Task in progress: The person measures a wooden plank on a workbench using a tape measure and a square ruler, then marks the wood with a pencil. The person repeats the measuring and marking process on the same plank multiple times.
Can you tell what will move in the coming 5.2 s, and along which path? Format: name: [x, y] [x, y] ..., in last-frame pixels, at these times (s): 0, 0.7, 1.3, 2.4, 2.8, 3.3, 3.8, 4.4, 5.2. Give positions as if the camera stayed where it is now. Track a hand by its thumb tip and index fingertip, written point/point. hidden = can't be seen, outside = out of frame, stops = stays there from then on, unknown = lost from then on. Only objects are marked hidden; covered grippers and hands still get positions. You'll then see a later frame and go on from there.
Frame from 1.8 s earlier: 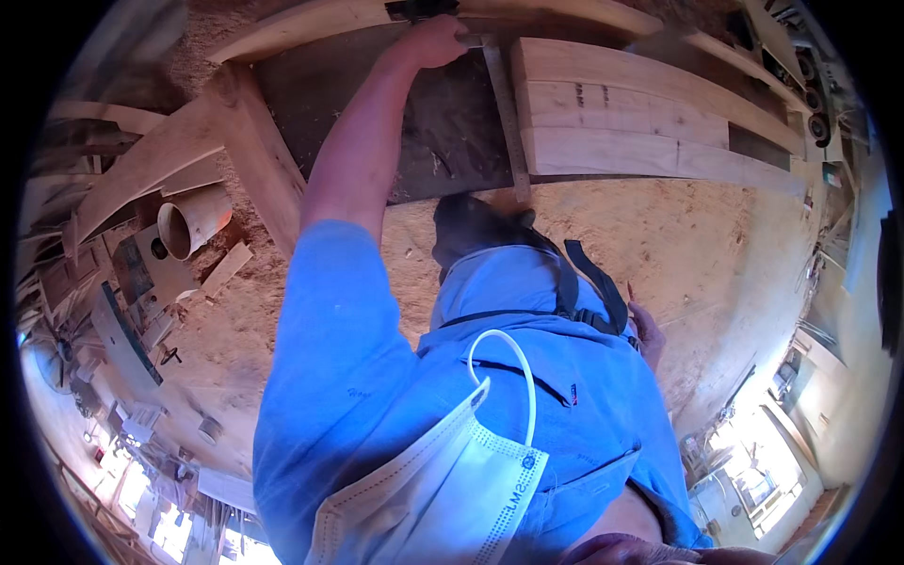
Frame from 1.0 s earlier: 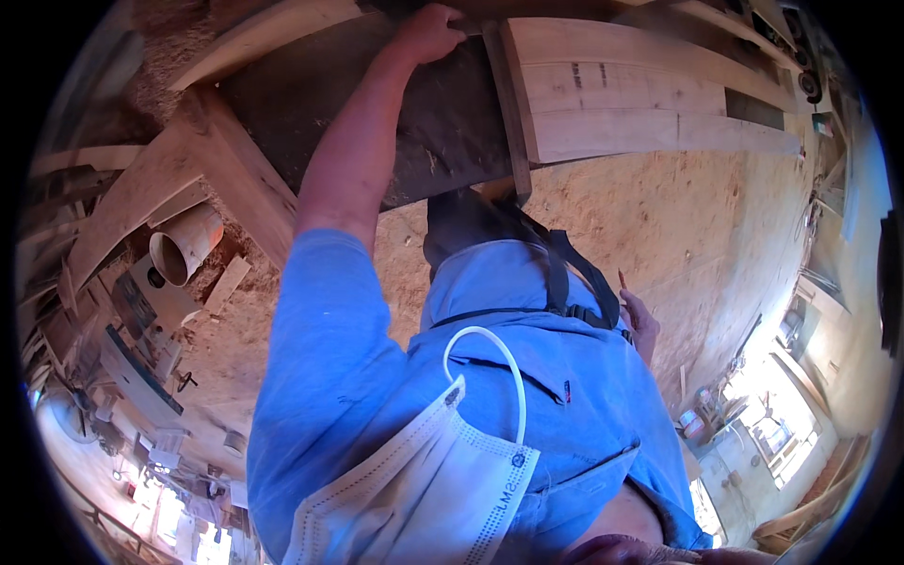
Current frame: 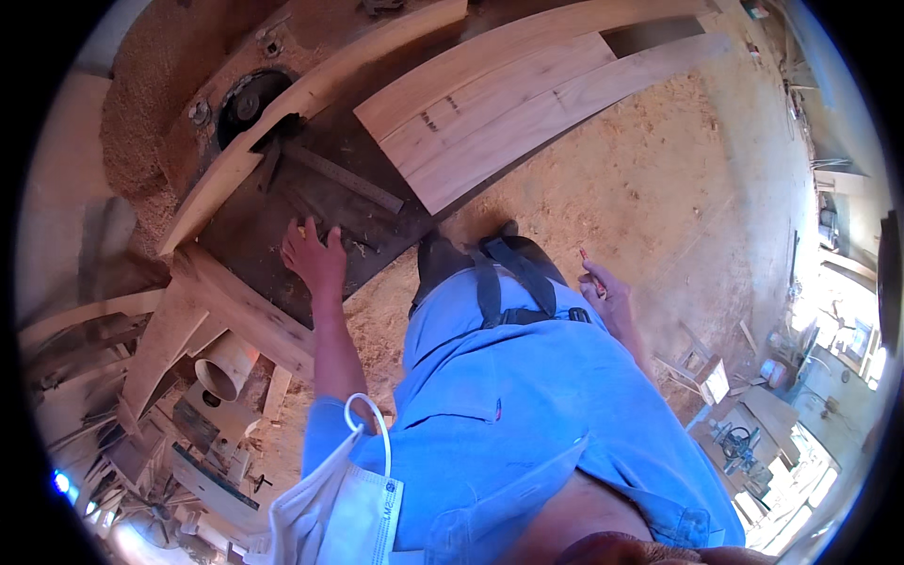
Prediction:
yellow tape measure: [301, 233] [552, 197] [559, 141] [545, 27] [547, 36] [589, 98] [589, 98] [601, 135] [639, 151]
red pencil: [592, 274] [570, 165] [555, 117] hidden hidden hidden hidden hidden [644, 138]
left hand: [332, 234]/[309, 219] [574, 204]/[544, 158] [548, 134]/[545, 118] [345, 142]/[319, 155] [346, 148]/[322, 160] [384, 215]/[353, 224] [396, 206]/[369, 210] [419, 211]/[399, 208] [618, 132]/[628, 133]
right hand: [586, 285]/[587, 265] [566, 171]/[550, 183] [561, 132]/[540, 133] [553, 33]/[543, 18] [554, 40]/[544, 23] [596, 104]/[582, 84] [592, 107]/[584, 87] [609, 150]/[600, 129] [644, 157]/[625, 128]

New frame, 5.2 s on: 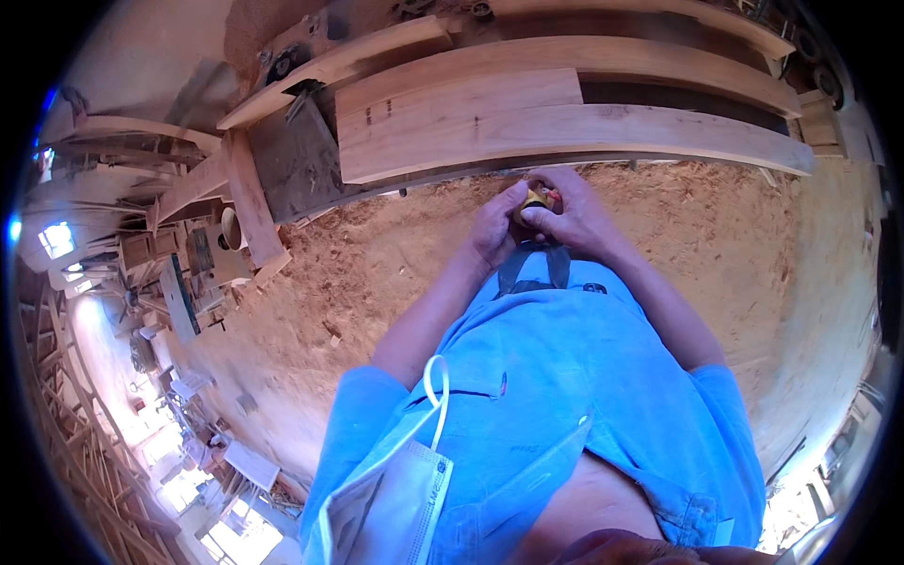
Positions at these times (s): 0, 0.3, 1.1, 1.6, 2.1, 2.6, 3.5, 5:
yellow tape measure: [535, 206] [407, 161] [322, 144] stops
red pencil: [548, 195] [577, 191] hidden hidden hidden hidden hidden [670, 218]
short wooden plank with black marks: [459, 107] [459, 107] [467, 115] [466, 136] [440, 119] [345, 113] [341, 108] [270, 190]
long tan wooden plank: [572, 55] [572, 55] [572, 55] [572, 55] [572, 55] [572, 55] [572, 55] [615, 71]
left hand: [517, 177]/[546, 186] [403, 146]/[420, 147] [354, 110]/[353, 113] [337, 127]/[348, 125] [316, 116]/[328, 113] [263, 180]/[270, 172] [284, 199]/[290, 199] [623, 60]/[614, 43]
right hand: [529, 213]/[532, 177] [567, 181]/[562, 177] [612, 88]/[618, 81] [594, 101]/[600, 111] [611, 73]/[622, 74] outside [302, 42]/[298, 35] [693, 185]/[689, 180]

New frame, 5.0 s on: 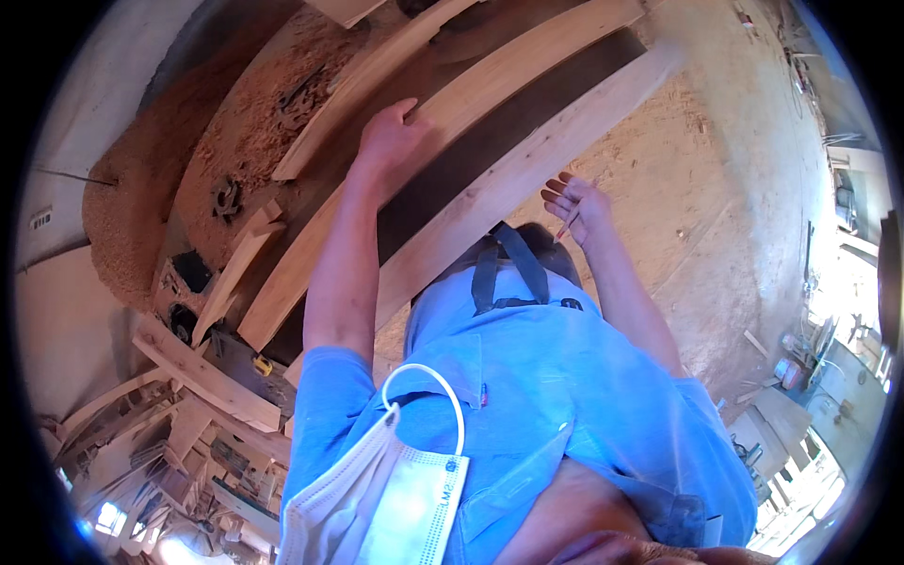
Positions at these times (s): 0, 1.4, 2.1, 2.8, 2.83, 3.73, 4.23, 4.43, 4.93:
long tan wooden plank: [428, 127] [408, 184] [403, 178] [397, 180] [399, 179] [414, 204] [421, 200] stops
long pale wooden plank with knots: [508, 184] [434, 209] [433, 213] [431, 214] [432, 214] [449, 239] stops
left hand: [427, 123]/[408, 102] [467, 122]/[454, 122] [480, 159]/[456, 149] [470, 162]/[451, 152] [465, 165]/[447, 156] [287, 366]/[282, 368] stops
right hand: [569, 184]/[562, 175] [676, 58]/[678, 55] [646, 22]/[643, 27] [640, 21]/[645, 24] [640, 21]/[645, 23] [658, 27]/[658, 24] [663, 28]/[661, 31] stops

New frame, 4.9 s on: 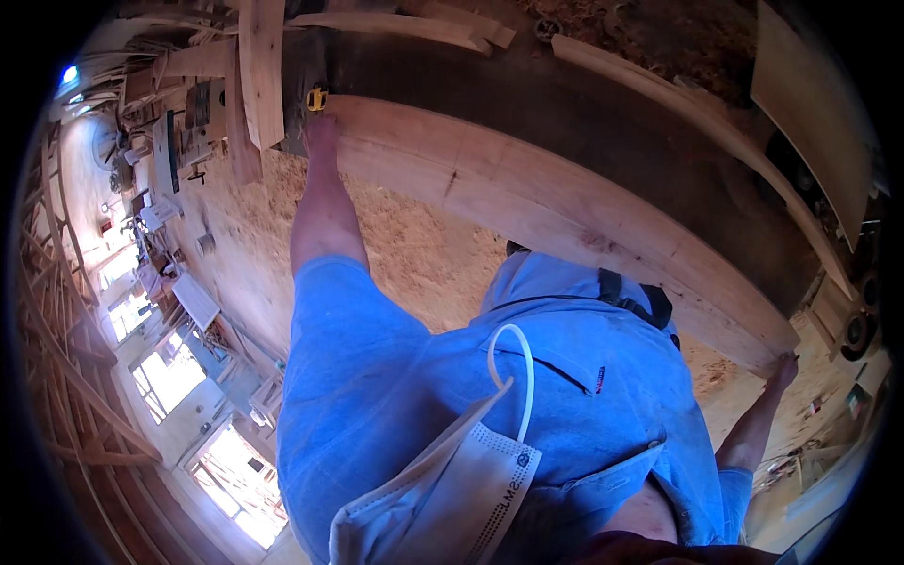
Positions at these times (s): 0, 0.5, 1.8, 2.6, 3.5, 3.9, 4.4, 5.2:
red pencil: hidden hidden hidden hidden [576, 280] [577, 279] [583, 280] [597, 291]
long tan wooden plank: [579, 181] [587, 189] [555, 166] [585, 151] [557, 162] [530, 159] [521, 154] [518, 142]
long pale wooden plank with knots: [559, 226] [567, 230] [531, 212] [555, 203] [517, 206] [484, 196] [479, 195] [476, 184]
left hand: [331, 116]/[330, 120] [338, 116]/[336, 120] [343, 110]/[341, 117] [488, 142]/[486, 109] [475, 146]/[478, 116] [328, 93]/[342, 69] [328, 99]/[341, 77] [350, 156]/[351, 125]
right hand: [786, 354]/[788, 350] [786, 356]/[788, 350] [746, 338]/[761, 329] [735, 319]/[742, 311] [615, 256]/[603, 255] [604, 257]/[596, 255] [609, 258]/[601, 255] [633, 267]/[621, 260]

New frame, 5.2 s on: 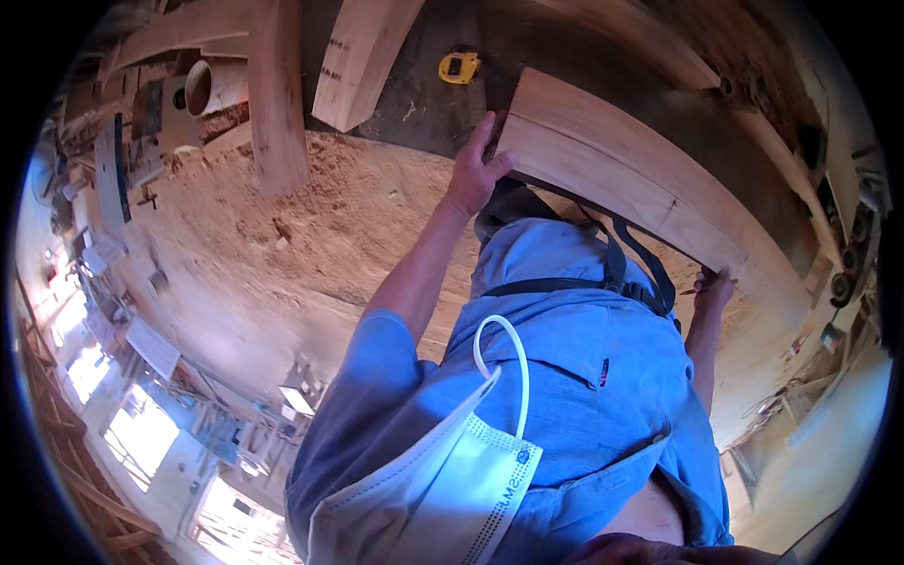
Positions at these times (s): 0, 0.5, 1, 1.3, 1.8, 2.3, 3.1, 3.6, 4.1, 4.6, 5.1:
yellow tape measure: [458, 68] [458, 68] [439, 1] outside [505, 104] [628, 219] [717, 227] [716, 221] [713, 212] [712, 216] [712, 222]
red pencil: [698, 288] [708, 292] [692, 292] hidden hidden hidden hidden [739, 240] [744, 234] [741, 237] [739, 242]
left hand: [518, 156]/[493, 113] [482, 91]/[486, 60] [460, 30]/outside [449, 12]/outside [497, 65]/[500, 61] [601, 195]/[607, 187] [501, 74]/[497, 77] [501, 78]/[487, 67] [493, 77]/[487, 71] stops
right hand: [726, 267]/[714, 261] [729, 267]/[718, 268] [703, 275]/[702, 267] [674, 273]/[680, 259] [636, 249]/[650, 219] [605, 241]/[618, 192] [710, 230]/[709, 197] [707, 221]/[705, 191] [709, 212]/[705, 186] [708, 215]/[707, 187] [707, 221]/[707, 194]

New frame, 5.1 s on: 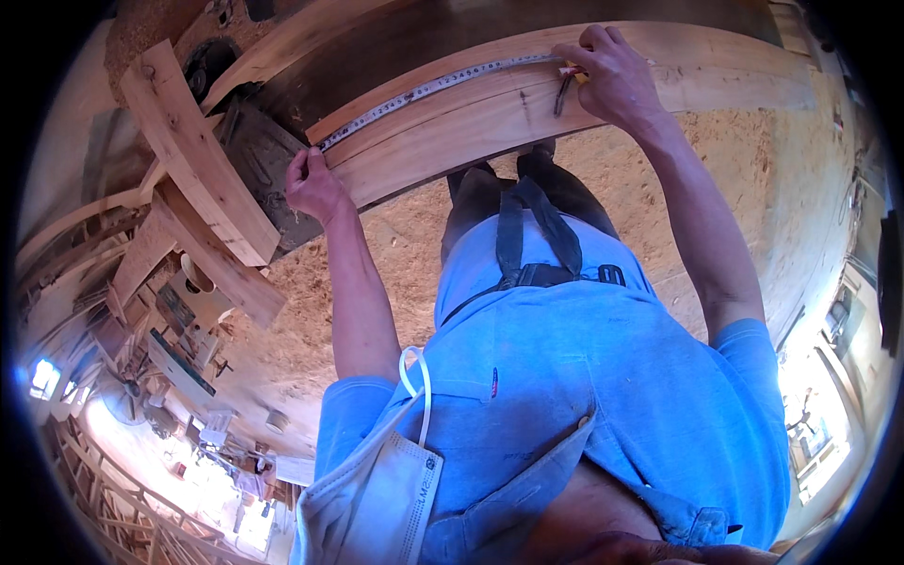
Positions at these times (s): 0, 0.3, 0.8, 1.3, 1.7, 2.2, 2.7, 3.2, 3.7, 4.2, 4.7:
metal square ruler: [275, 134] [275, 134] [275, 134] [275, 134] [275, 134] [275, 134] [275, 134] [275, 134] [275, 134] [254, 133] [312, 189]
yellow tape measure: [576, 75] [577, 74] [570, 71] [550, 19] [491, 13] stops
red pencil: [646, 62] hidden hidden hidden hidden hidden hidden [636, 79] [643, 105] [643, 200] [602, 258]
long tan wooden plank: [540, 48] [540, 48] [540, 48] [515, 42] [482, 41] [485, 26] [482, 30] [507, 47] [516, 50] stops
long pale wooden plank with knots: [542, 110] [542, 110] [542, 110] [521, 105] [483, 115] [459, 122] [440, 134] [528, 102] [529, 111] [516, 120] [516, 120]
left hand: [314, 150]/[307, 149] [314, 150]/[302, 150] [319, 151]/[304, 150] [371, 174]/[342, 161] [396, 174]/[349, 161] [393, 172]/[347, 158] [392, 179]/[341, 158] [397, 181]/[345, 160] [395, 184]/[340, 166] [309, 124]/[276, 126] [332, 168]/[332, 163]
right hand: [593, 74]/[561, 50] [588, 73]/[559, 51] [586, 73]/[560, 46] [567, 31]/outside [507, 40]/[492, 16] [475, 48]/[483, 38] [490, 45]/[486, 29] [619, 85]/[630, 58] [625, 109]/[632, 86] [632, 205]/[636, 191] [591, 263]/[594, 255]

